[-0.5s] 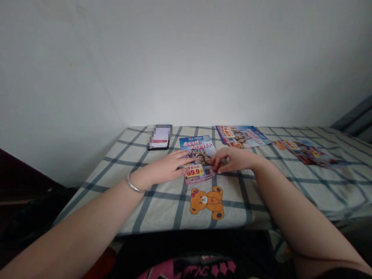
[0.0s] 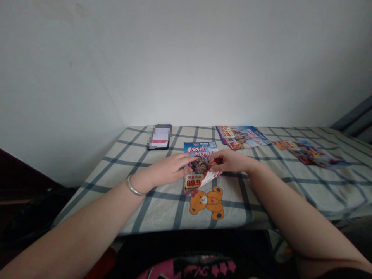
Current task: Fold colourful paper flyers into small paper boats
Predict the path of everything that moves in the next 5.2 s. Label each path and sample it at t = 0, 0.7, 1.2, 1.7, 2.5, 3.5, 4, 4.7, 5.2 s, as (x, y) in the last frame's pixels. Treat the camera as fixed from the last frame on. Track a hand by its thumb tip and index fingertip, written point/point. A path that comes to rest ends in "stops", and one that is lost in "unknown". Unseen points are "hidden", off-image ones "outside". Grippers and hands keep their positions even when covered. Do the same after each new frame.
colourful paper flyer: (200, 164) (201, 156) (202, 164) (202, 164) (203, 166) (198, 161) stops
left hand: (193, 170)/(199, 160) (193, 169)/(201, 157) (192, 169)/(199, 160) (192, 172)/(195, 159) (189, 167)/(192, 153) (180, 152)/(182, 149) stops
right hand: (210, 171)/(212, 171) (210, 157)/(211, 156) (210, 159)/(211, 158) (211, 159)/(213, 159) (211, 157)/(210, 153) (214, 152)/(214, 148) stops

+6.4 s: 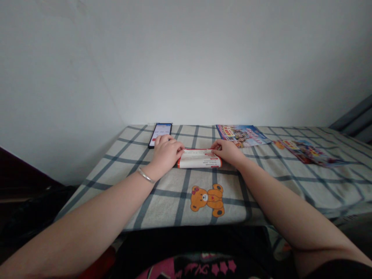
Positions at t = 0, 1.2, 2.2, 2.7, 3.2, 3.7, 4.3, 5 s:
colourful paper flyer: (199, 158) (197, 160) (196, 160) (196, 160) (198, 161) (198, 161) (196, 159) (199, 148)
left hand: (183, 151)/(184, 151) (190, 163)/(186, 154) (195, 169)/(185, 156) (195, 170)/(185, 155) (189, 172)/(186, 153) (183, 172)/(185, 153) (185, 169)/(187, 155) (197, 160)/(194, 162)
right hand: (214, 152)/(212, 151) (207, 160)/(202, 159) (198, 170)/(202, 161) (202, 172)/(202, 159) (210, 172)/(207, 157) (219, 172)/(211, 157) (208, 172)/(202, 159) (205, 159)/(204, 160)

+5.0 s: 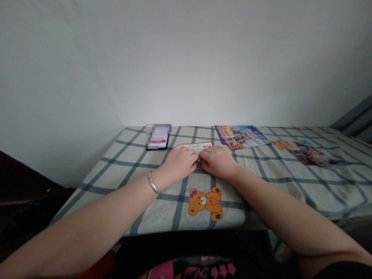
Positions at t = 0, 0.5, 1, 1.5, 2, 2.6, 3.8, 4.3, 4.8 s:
colourful paper flyer: (197, 150) (197, 151) (196, 152) (194, 149) (193, 150) (195, 151) (197, 150) (206, 148) (201, 150)
left hand: (195, 162)/(192, 164) (193, 156)/(193, 159) (193, 158)/(193, 160) (186, 153)/(186, 155) (185, 153)/(186, 156) (188, 155)/(189, 157) (185, 154)/(186, 155) (182, 153)/(183, 153) (194, 170)/(198, 164)
right hand: (203, 161)/(203, 161) (201, 158)/(200, 158) (203, 158)/(202, 159) (214, 150)/(212, 150) (218, 147)/(216, 147) (205, 155)/(203, 155) (211, 154)/(210, 156) (219, 150)/(217, 151) (209, 163)/(205, 161)

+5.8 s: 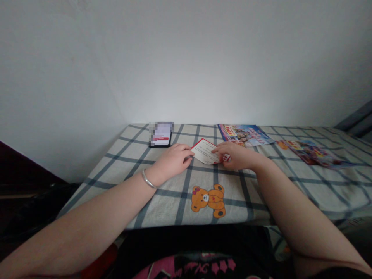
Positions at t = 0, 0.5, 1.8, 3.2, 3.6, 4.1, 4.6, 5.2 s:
colourful paper flyer: (207, 152) (206, 156) (206, 164) (206, 161) (205, 160) (202, 158) stops
left hand: (191, 158)/(195, 156) (191, 160)/(197, 153) (193, 153)/(199, 151) (194, 158)/(199, 151) (194, 154)/(196, 152) (191, 150)/(191, 150) stops
right hand: (226, 163)/(222, 166) (221, 164)/(217, 165) (205, 156)/(206, 156) (206, 155)/(207, 155) (207, 154)/(204, 153) (207, 154)/(207, 153) (208, 151)/(209, 152) (209, 149)/(208, 148)

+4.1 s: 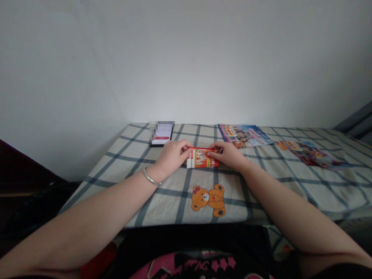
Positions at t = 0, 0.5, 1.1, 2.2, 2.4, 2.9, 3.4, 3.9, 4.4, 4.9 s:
colourful paper flyer: (202, 157) (203, 156) (202, 155) (211, 147) (211, 147) (211, 149) (207, 154) (202, 156) stops
right hand: (208, 154)/(207, 152) (209, 151)/(209, 152) (209, 149)/(208, 148) (214, 141)/(214, 142) (214, 141)/(214, 143) (212, 142)/(212, 144) (207, 148)/(207, 150) (204, 151)/(203, 152) (209, 150)/(207, 146) (210, 149)/(208, 149)

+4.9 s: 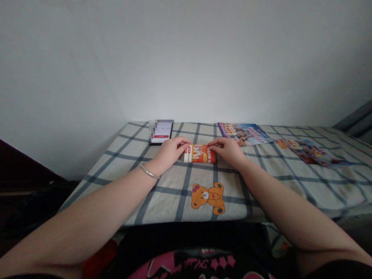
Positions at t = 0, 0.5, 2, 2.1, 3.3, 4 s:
left hand: (187, 145)/(190, 145) (189, 149)/(190, 150) (195, 158)/(190, 157) (195, 159)/(191, 156) (189, 164)/(192, 153) (190, 155)/(192, 148)
right hand: (210, 148)/(208, 147) (210, 151)/(207, 151) (200, 160)/(205, 155) (200, 160)/(204, 154) (209, 166)/(208, 153) (206, 156)/(195, 159)

